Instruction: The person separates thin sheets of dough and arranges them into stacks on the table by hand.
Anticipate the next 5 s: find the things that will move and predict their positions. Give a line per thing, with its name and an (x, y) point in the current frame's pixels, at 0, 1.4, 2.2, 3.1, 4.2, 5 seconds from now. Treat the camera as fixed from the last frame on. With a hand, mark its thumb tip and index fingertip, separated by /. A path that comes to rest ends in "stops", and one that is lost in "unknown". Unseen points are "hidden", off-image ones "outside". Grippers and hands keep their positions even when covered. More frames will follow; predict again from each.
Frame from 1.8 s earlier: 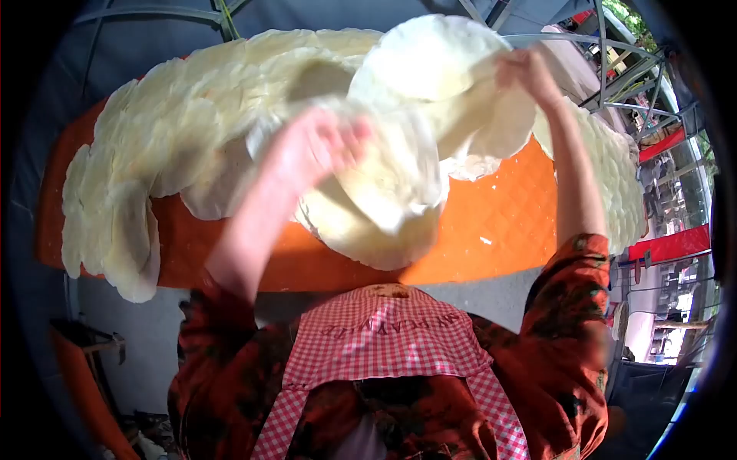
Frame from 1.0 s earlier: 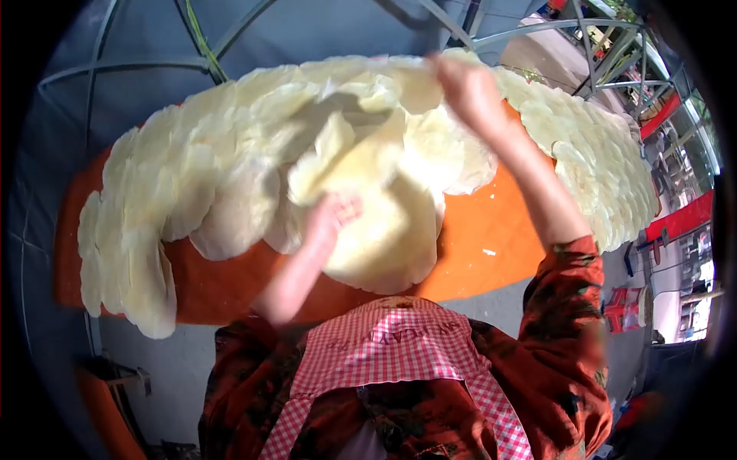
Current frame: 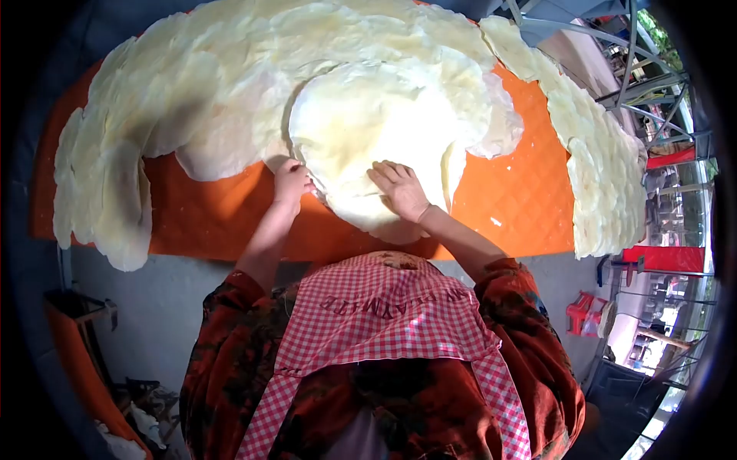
stack of round dough sheets: (368, 132) (386, 133) (436, 143) (404, 141) (340, 154) (385, 133)
left hand: (306, 167)/(306, 165) (369, 220)/(371, 222) (386, 230)/(390, 225) (288, 216)/(307, 224) (329, 220)/(329, 210) (347, 199)/(337, 193)
right hand: (384, 193)/(373, 171) (397, 174)/(394, 169) (489, 143)/(475, 134) (434, 97)/(433, 88) (344, 222)/(332, 200) (420, 176)/(411, 170)

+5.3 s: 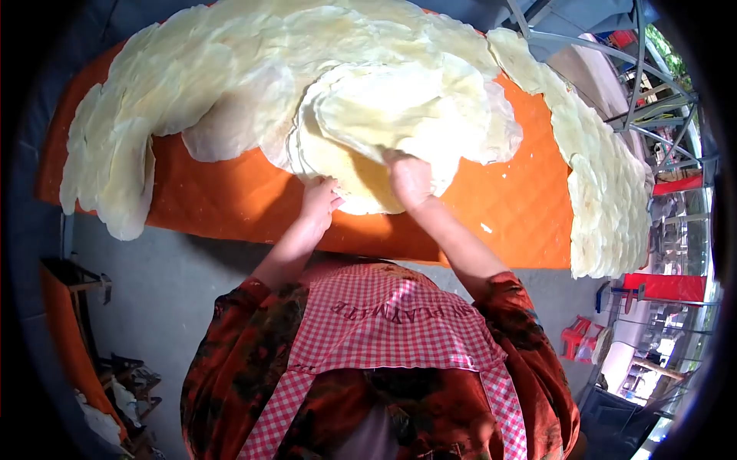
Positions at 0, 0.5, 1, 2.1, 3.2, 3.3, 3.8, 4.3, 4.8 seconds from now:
stack of round dough sheets: (380, 115) (372, 128) (373, 99) (367, 119) (369, 108) (370, 105) (368, 119) (368, 116) (361, 89)
left hand: (335, 179)/(335, 176) (336, 181)/(339, 180) (324, 168)/(320, 160) (324, 160)/(322, 157) (325, 155)/(321, 158) (325, 153)/(321, 157) (318, 151)/(321, 151) (318, 153)/(320, 155) (324, 165)/(319, 157)
right hand: (395, 163)/(389, 155) (347, 189)/(350, 166) (412, 104)/(407, 104) (348, 175)/(353, 155) (380, 155)/(369, 143) (386, 150)/(375, 140) (353, 184)/(358, 155) (366, 165)/(361, 151) (389, 125)/(379, 110)

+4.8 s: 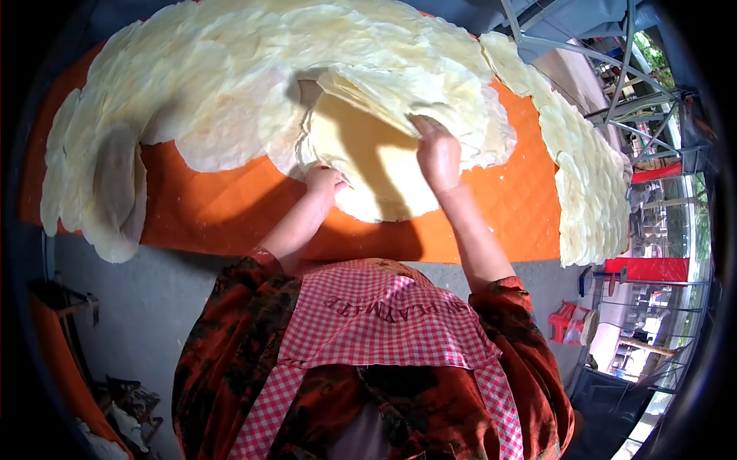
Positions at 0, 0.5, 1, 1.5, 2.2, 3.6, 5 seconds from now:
stack of round dough sheets: (391, 101) (388, 127) (386, 130) (389, 126) (470, 28) (388, 114) (391, 131)
left hand: (339, 174)/(333, 165) (345, 168)/(334, 163) (345, 171)/(336, 164) (344, 166)/(330, 161) (363, 187)/(360, 172) (350, 175)/(348, 164) (346, 161)/(345, 164)
right hand: (419, 139)/(410, 124) (379, 180)/(376, 161) (367, 184)/(373, 159) (367, 176)/(371, 160) (490, 3)/outside (387, 162)/(386, 152) (375, 193)/(382, 160)

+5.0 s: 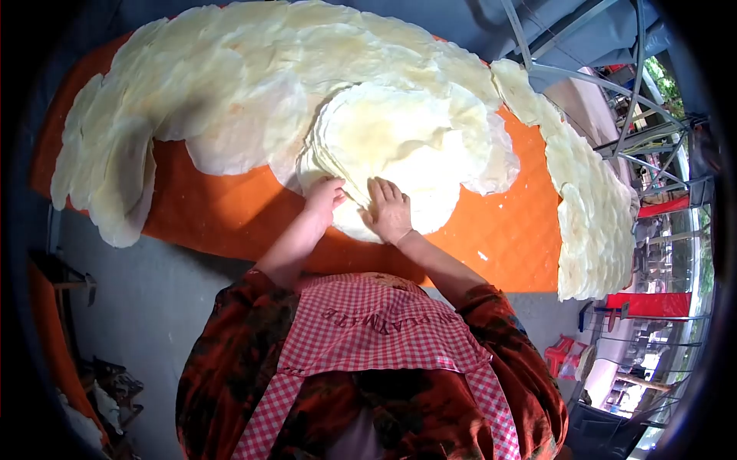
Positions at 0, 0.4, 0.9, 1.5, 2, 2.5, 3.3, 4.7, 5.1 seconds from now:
stack of round dough sheets: (387, 152) (399, 137) (384, 176) (372, 177) (368, 174) (366, 177) (384, 183) (380, 177) (384, 173)
left hand: (342, 178)/(340, 181) (309, 168)/(342, 175) (340, 221)/(336, 203) (338, 223)/(332, 200) (339, 222)/(333, 198) (337, 223)/(331, 200) (331, 211)/(347, 206) (337, 220)/(341, 206) (337, 212)/(345, 203)
right hand: (367, 211)/(375, 179) (417, 179)/(412, 168) (403, 191)/(405, 187) (348, 139)/(341, 133) (363, 148)/(358, 146) (338, 141)/(329, 126) (382, 249)/(381, 221) (344, 228)/(350, 207) (355, 239)/(365, 208)

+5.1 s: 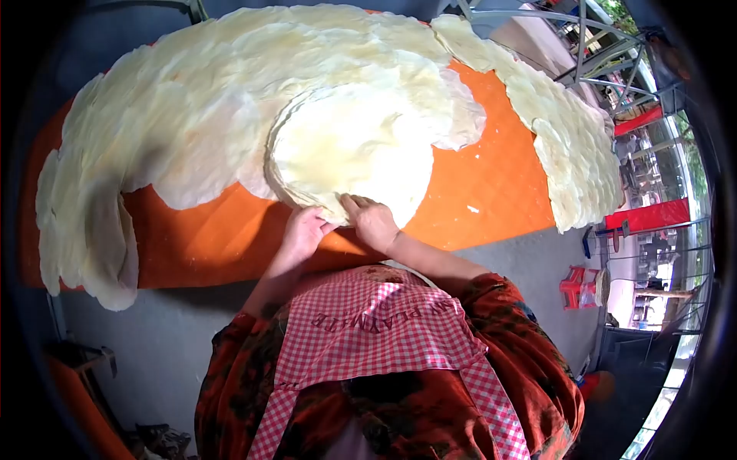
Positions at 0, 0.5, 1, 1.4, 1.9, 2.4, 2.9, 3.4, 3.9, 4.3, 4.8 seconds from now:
stack of round dough sheets: (352, 155) (364, 124) (356, 168) (364, 165) (368, 171) (366, 161) (504, 167) (485, 185) (486, 186) (493, 183) (493, 183)
small bunch of thin dough sheets: (451, 113) (451, 113) (451, 113) (451, 113) (451, 113) (451, 113) (451, 113) (451, 113) (451, 113) (451, 113) (441, 97)
left hand: (317, 207)/(323, 195) (301, 174)/(310, 161) (307, 179)/(308, 175) (319, 191)/(319, 188) (313, 173)/(313, 172) (317, 169)/(313, 166) (480, 184)/(475, 174) (478, 201)/(472, 191) (469, 212)/(464, 207) (357, 195)/(355, 193) (347, 204)/(338, 190)
right hand: (343, 228)/(344, 195) (432, 83)/(430, 71) (429, 169)/(415, 166) (444, 186)/(422, 182) (419, 193)/(410, 192) (444, 177)/(447, 163) (546, 201)/(544, 192) (526, 206)/(526, 204) (526, 214)/(537, 207) (478, 123)/(483, 117) (447, 106)/(454, 102)

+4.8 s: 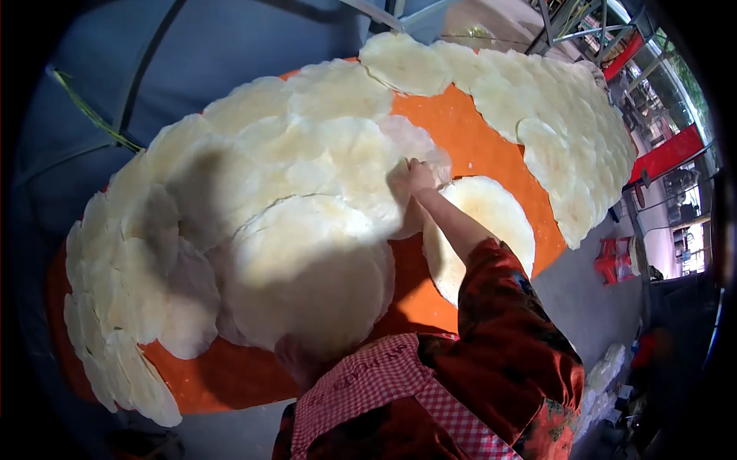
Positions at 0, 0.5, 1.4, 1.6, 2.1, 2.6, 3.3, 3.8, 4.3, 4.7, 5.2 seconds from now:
small bunch of thin dough sheets: (386, 170) (382, 156) (216, 209) (223, 245) (285, 305) (282, 300) (292, 300) (247, 356) (348, 313) (459, 279) (493, 254)
left hand: (309, 347)/(296, 339) (313, 342)/(299, 334) (287, 362)/(279, 352) (245, 345)/(266, 332) (248, 327)/(273, 313) (263, 326)/(275, 319) (279, 331)/(286, 322) (252, 332)/(262, 320) (289, 327)/(288, 315) (353, 296)/(348, 271) (437, 256)/(432, 247)
right hand: (399, 175)/(407, 164) (431, 160)/(438, 155) (207, 55)/(217, 43) (318, 172)/(316, 169) (296, 353)/(282, 328) (290, 342)/(283, 312) (300, 352)/(288, 328) (266, 327)/(259, 314) (406, 298)/(409, 297) (520, 267)/(516, 263) (526, 265)/(526, 263)

